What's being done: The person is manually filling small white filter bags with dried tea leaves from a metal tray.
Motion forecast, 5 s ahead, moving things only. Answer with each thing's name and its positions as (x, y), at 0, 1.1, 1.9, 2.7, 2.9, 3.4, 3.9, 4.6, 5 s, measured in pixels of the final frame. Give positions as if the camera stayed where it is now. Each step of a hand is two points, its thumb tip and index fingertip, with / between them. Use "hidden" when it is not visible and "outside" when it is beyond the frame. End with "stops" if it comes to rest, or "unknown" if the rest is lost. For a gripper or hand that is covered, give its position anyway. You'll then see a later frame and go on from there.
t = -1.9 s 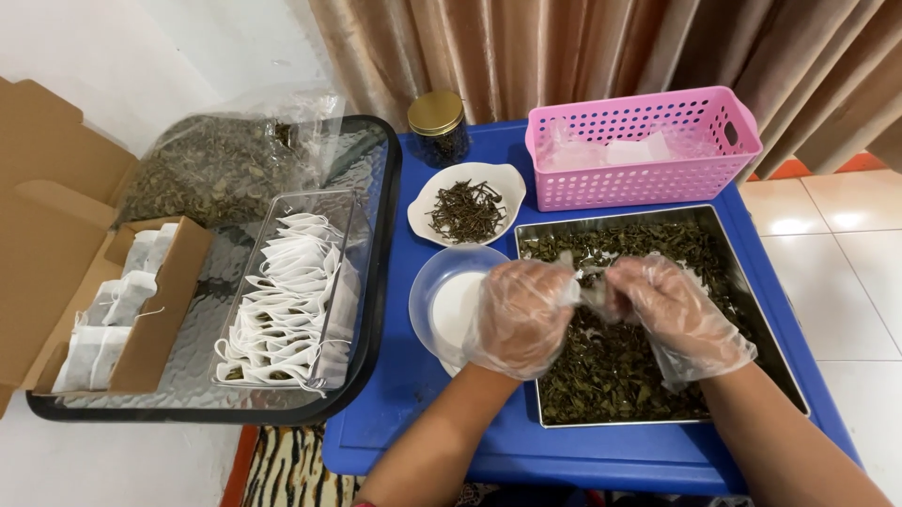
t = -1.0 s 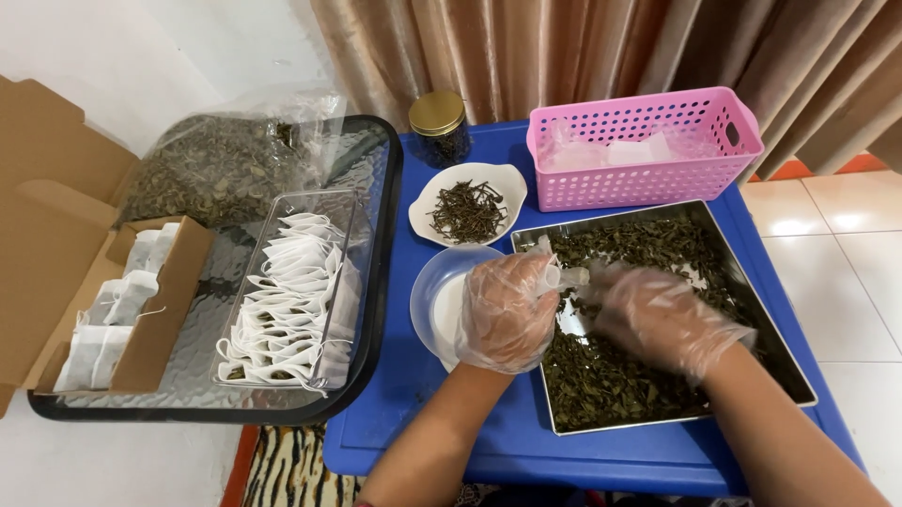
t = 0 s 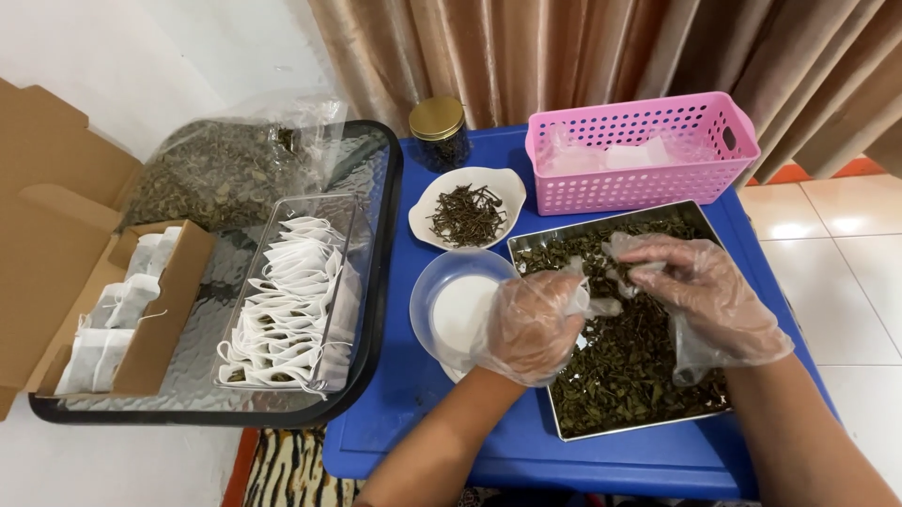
white filter tea bag: (582, 303) (590, 315) (591, 319) (589, 313) (587, 311) (591, 308) (586, 307) (579, 301) (578, 300)
left hand: (577, 295)/(577, 269) (616, 321)/(609, 297) (620, 326)/(613, 296) (622, 321)/(612, 290) (621, 319)/(610, 284) (597, 310)/(603, 266) (600, 315)/(589, 257) (601, 310)/(576, 254) (590, 299)/(576, 247)
right hand: (635, 279)/(617, 263) (622, 307)/(608, 286) (616, 305)/(609, 295) (632, 294)/(612, 290) (623, 293)/(607, 281) (616, 302)/(614, 289) (622, 296)/(611, 286) (590, 313)/(583, 299) (609, 304)/(594, 290)

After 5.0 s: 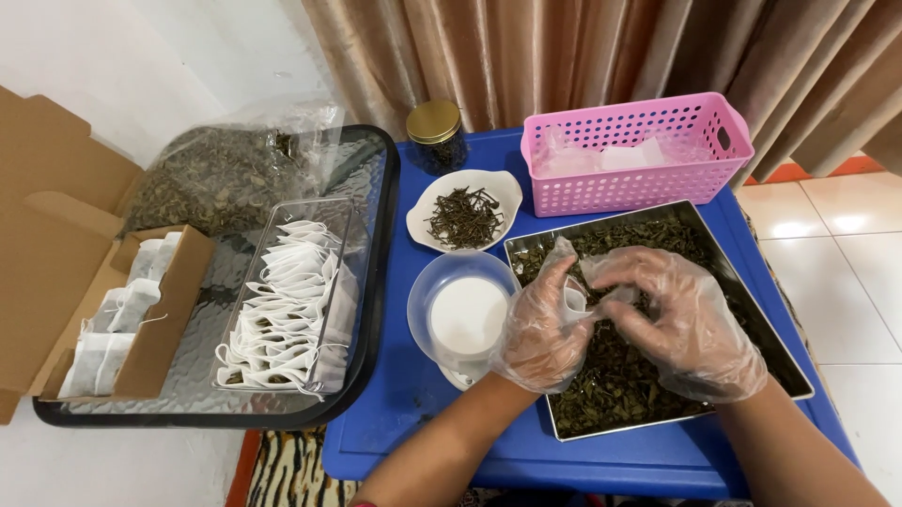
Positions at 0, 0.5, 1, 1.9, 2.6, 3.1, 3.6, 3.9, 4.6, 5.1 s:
white filter tea bag: (574, 300) (574, 303) (586, 299) (607, 293) (587, 292) (590, 295) (595, 299) stops
left hand: (586, 299)/(571, 248) (594, 313)/(573, 248) (603, 321)/(577, 250) (622, 336)/(601, 276) (599, 322)/(596, 294) (596, 308)/(593, 297) (599, 311)/(598, 291) (599, 321)/(602, 297) (599, 313)/(598, 292) (600, 321)/(603, 298)
right hand: (604, 304)/(589, 290) (575, 323)/(574, 319) (581, 321)/(578, 324) (632, 277)/(617, 269) (604, 371)/(614, 354) (628, 323)/(617, 314) (640, 286)/(620, 274) (635, 290)/(619, 281) (628, 294)/(612, 270) (631, 295)/(613, 286)

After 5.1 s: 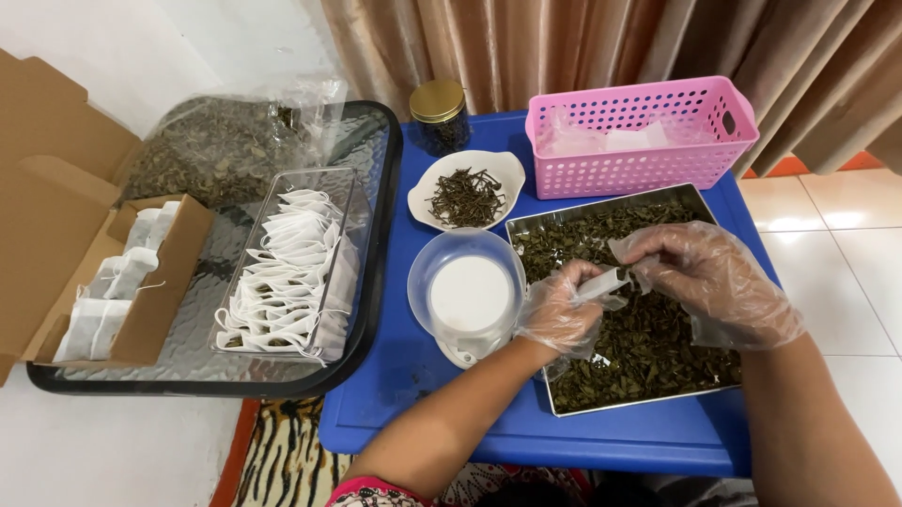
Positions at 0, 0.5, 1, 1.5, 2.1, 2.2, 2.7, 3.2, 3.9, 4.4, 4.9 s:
left hand: (601, 303)/(605, 280) (602, 302)/(603, 281) (607, 303)/(603, 278) (605, 298)/(602, 279) (608, 305)/(601, 265) (611, 299)/(600, 259) (589, 273)/(589, 266) (589, 274)/(593, 264) (587, 272)/(591, 267) (586, 270)/(586, 267) (593, 278)/(594, 274)
right hand: (637, 270)/(619, 262) (636, 269)/(617, 266) (635, 267)/(617, 255) (638, 273)/(616, 270) (626, 286)/(608, 282) (635, 275)/(617, 266) (630, 265)/(615, 252) (622, 279)/(612, 258) (616, 290)/(610, 268) (610, 288)/(605, 278) (624, 284)/(603, 273)

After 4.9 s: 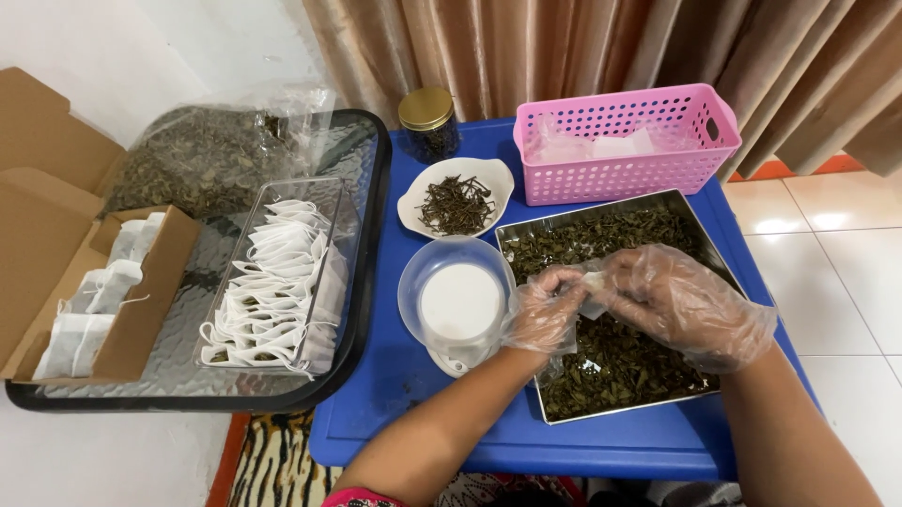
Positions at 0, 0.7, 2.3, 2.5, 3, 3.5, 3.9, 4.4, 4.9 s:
right hand: (615, 289)/(594, 279) (607, 434)/(627, 423) (657, 281)/(643, 263) (618, 296)/(623, 297) (619, 309)/(628, 308) (651, 258)/(645, 247) (655, 262)/(647, 251) (660, 249)/(651, 235) (663, 240)/(656, 227)

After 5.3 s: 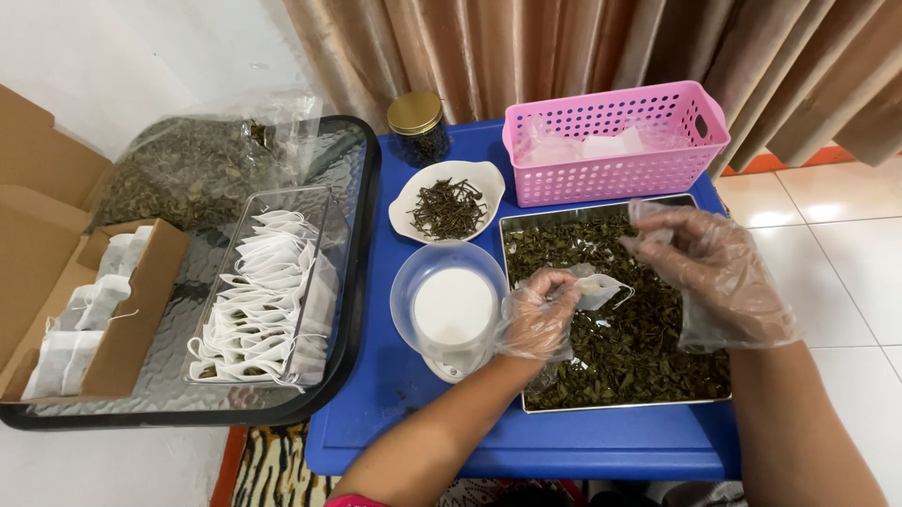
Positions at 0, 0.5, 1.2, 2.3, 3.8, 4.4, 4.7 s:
left hand: (576, 286)/(578, 285) (576, 287)/(578, 285) (564, 283)/(560, 279) (567, 282)/(566, 281) stops
right hand: (643, 252)/(639, 230) (622, 268)/(606, 265) (604, 311)/(608, 313) (638, 257)/(630, 249) (613, 276)/(598, 265) (610, 279)/(591, 276) (603, 288)/(586, 278)

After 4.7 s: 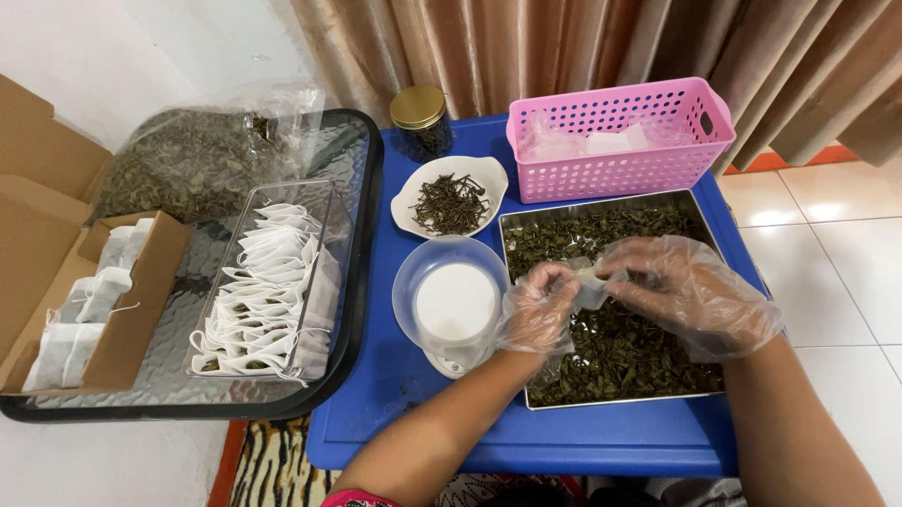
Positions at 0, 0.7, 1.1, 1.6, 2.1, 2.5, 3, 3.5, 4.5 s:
white filter tea bag: (589, 287) (588, 288) (584, 292) (583, 292) (585, 292) (580, 291) (584, 277) (575, 272) (571, 273)
left hand: (573, 281)/(574, 280) (579, 281)/(578, 283) (571, 280)/(569, 283) (580, 279)/(578, 276) (568, 275)/(566, 276) (565, 276)/(562, 278) (600, 291)/(585, 278) (583, 282)/(571, 269) (584, 279)/(567, 267)
right hand: (609, 285)/(591, 276) (608, 292)/(589, 276) (599, 289)/(586, 284) (589, 305)/(582, 304) (593, 284)/(586, 284) (576, 296)/(577, 300) (604, 269)/(604, 262) (616, 253)/(611, 254) (608, 272)/(615, 270)

